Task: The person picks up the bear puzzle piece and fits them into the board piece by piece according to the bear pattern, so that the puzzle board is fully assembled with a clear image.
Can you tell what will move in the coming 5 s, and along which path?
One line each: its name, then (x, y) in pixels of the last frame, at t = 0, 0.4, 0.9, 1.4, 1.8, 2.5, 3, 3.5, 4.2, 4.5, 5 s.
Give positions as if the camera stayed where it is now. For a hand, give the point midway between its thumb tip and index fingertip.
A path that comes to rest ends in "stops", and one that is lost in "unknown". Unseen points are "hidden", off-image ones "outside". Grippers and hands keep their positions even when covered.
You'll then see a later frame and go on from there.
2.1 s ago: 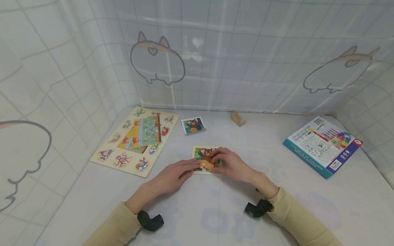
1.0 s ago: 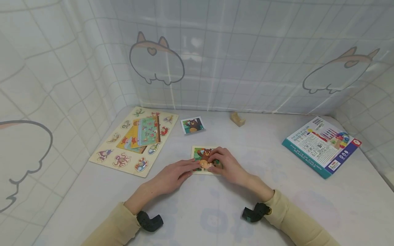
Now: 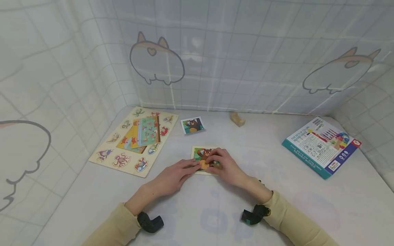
green and brown corner puzzle piece: hidden hidden hidden hidden hidden (260, 187) (260, 186) (257, 180) (255, 168) (256, 166) (254, 164)
right hand: (201, 169) (203, 168) (204, 168) (204, 167) (205, 167) (235, 170) (250, 185) (250, 185) (251, 173) (253, 171) (251, 168)

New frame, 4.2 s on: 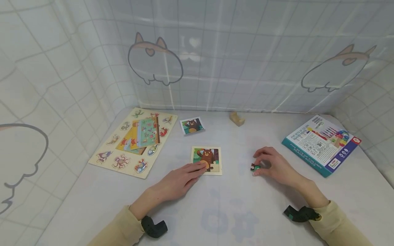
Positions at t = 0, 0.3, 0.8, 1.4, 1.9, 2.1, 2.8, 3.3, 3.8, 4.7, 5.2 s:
green and brown corner puzzle piece: (255, 167) (256, 165) (254, 164) (253, 162) (244, 161) (235, 159) (219, 160) (219, 163) (217, 165) stops
right hand: (251, 172) (253, 170) (251, 167) (251, 165) (240, 162) (230, 161) (213, 162) (214, 166) (211, 167) stops

